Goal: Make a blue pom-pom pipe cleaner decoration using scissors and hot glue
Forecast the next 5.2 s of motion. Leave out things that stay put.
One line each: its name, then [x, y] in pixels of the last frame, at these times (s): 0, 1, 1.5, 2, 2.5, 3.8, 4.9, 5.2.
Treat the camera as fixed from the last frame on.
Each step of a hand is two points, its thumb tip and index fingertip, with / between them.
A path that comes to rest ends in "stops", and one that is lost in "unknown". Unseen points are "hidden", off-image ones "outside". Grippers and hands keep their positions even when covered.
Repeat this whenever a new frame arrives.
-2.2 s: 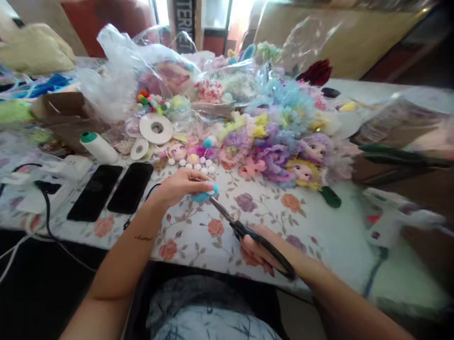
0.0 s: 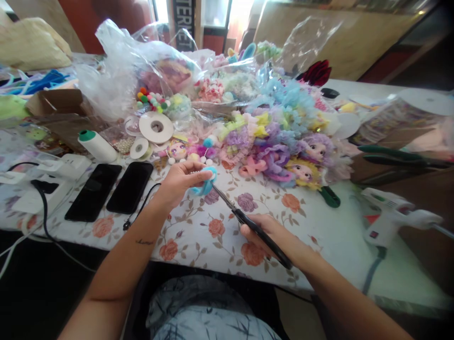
left hand: [214, 173]/[210, 172] [213, 174]/[215, 162] [214, 182]/[212, 166] [214, 184]/[214, 168] stops

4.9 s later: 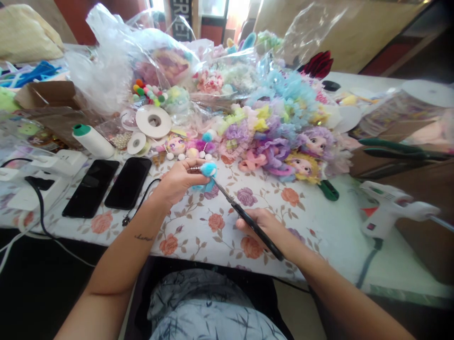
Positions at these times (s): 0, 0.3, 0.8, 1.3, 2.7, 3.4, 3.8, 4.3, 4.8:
black-handled scissors: [243, 213] [242, 213] [242, 214] [243, 213] [244, 203] [270, 208] stops
blue pom-pom pipe cleaner decoration: [208, 176] [208, 176] [208, 176] [208, 175] [208, 173] [213, 178] stops
left hand: [214, 179]/[213, 166] [213, 180]/[213, 165] [213, 180]/[213, 166] [213, 179]/[211, 166] [213, 175]/[211, 161] [220, 181]/[217, 168] [221, 185]/[220, 171] [220, 179]/[221, 172] [220, 177]/[219, 169]
right hand: [230, 222]/[253, 229] [228, 222]/[252, 229] [229, 221]/[252, 229] [232, 220]/[253, 229] [246, 208]/[252, 205] [220, 180]/[219, 182] [221, 182]/[222, 187] [223, 183]/[223, 186] [235, 185]/[234, 186]

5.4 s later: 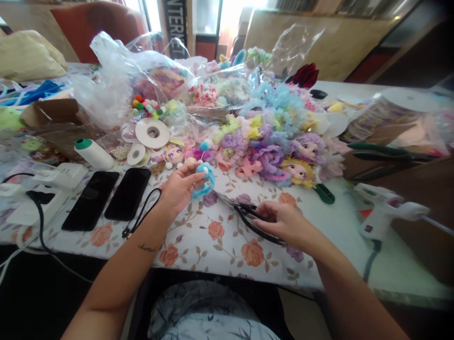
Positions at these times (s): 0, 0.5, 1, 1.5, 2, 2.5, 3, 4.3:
left hand: [205, 172]/[202, 165] [207, 174]/[203, 165] [210, 176]/[206, 168] [210, 176]/[207, 168] [210, 176]/[206, 169] [210, 178]/[206, 170] [211, 179]/[207, 170] [212, 181]/[210, 172]
right hand: [251, 218]/[260, 220] [238, 216]/[254, 222] [238, 212]/[251, 217] [236, 212]/[249, 217] [236, 212]/[249, 216] [236, 211]/[245, 216] stops

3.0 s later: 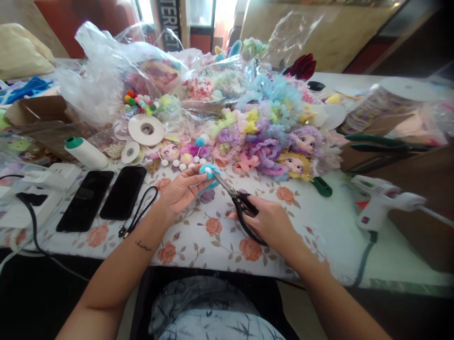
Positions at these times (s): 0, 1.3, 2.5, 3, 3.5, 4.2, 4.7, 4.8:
black-handled scissors: [240, 201] [240, 201] [283, 197] stops
blue pom-pom pipe cleaner decoration: [209, 175] [210, 175] [217, 182] [215, 187] [209, 184] [202, 181] stops
left hand: [207, 175]/[203, 167] [208, 177]/[206, 168] [215, 181]/[215, 172] [216, 180]/[216, 172] [226, 193]/[229, 185] [11, 77]/[13, 82] [99, 90]/[78, 58] [160, 129]/[158, 130]
right hand: [234, 207]/[243, 212] [236, 208]/[241, 214] [231, 186]/[228, 180] [236, 173]/[234, 178] [224, 186]/[218, 189] [225, 187]/[218, 193] [244, 174]/[240, 177] [239, 177]/[235, 180]

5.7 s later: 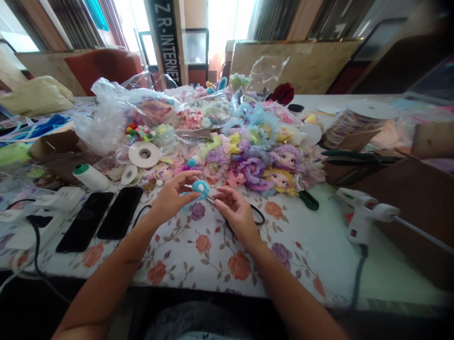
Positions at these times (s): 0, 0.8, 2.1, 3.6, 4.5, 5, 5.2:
blue pom-pom pipe cleaner decoration: [201, 189] [215, 202] [211, 203] stops
left hand: [202, 194]/[202, 175] [212, 206]/[210, 201] [212, 205]/[209, 193] [211, 208]/[215, 199] [211, 206]/[210, 199] [210, 207]/[213, 201] [211, 207]/[214, 201]
right hand: [216, 199]/[217, 191] [211, 205]/[213, 203] [217, 201]/[216, 203] [215, 203]/[213, 206] [214, 204]/[210, 205] stops

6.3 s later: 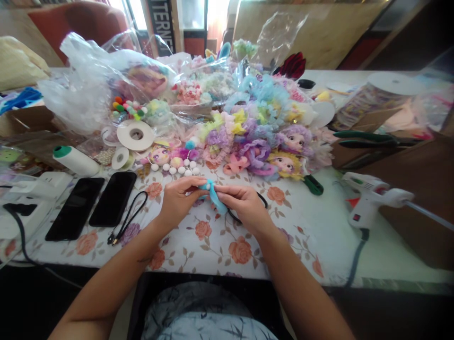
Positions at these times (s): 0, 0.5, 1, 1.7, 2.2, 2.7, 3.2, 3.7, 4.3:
blue pom-pom pipe cleaner decoration: [212, 193] [214, 193] [213, 193] [207, 193] [206, 194] [204, 194] [202, 194] [205, 199] [205, 199]
left hand: [209, 190]/[207, 183] [213, 196]/[212, 185] [214, 198]/[213, 184] [212, 193]/[213, 182] [211, 193]/[211, 186] [208, 187]/[207, 185] [202, 181]/[201, 179] [211, 191]/[211, 187] [209, 193]/[211, 181]
right hand: [216, 194]/[208, 187] [215, 191]/[216, 193] [214, 191]/[218, 194] [215, 189]/[217, 196] [213, 191]/[215, 196] [214, 189]/[216, 196] [219, 185]/[220, 193] [212, 191]/[216, 191] [213, 187]/[219, 192]

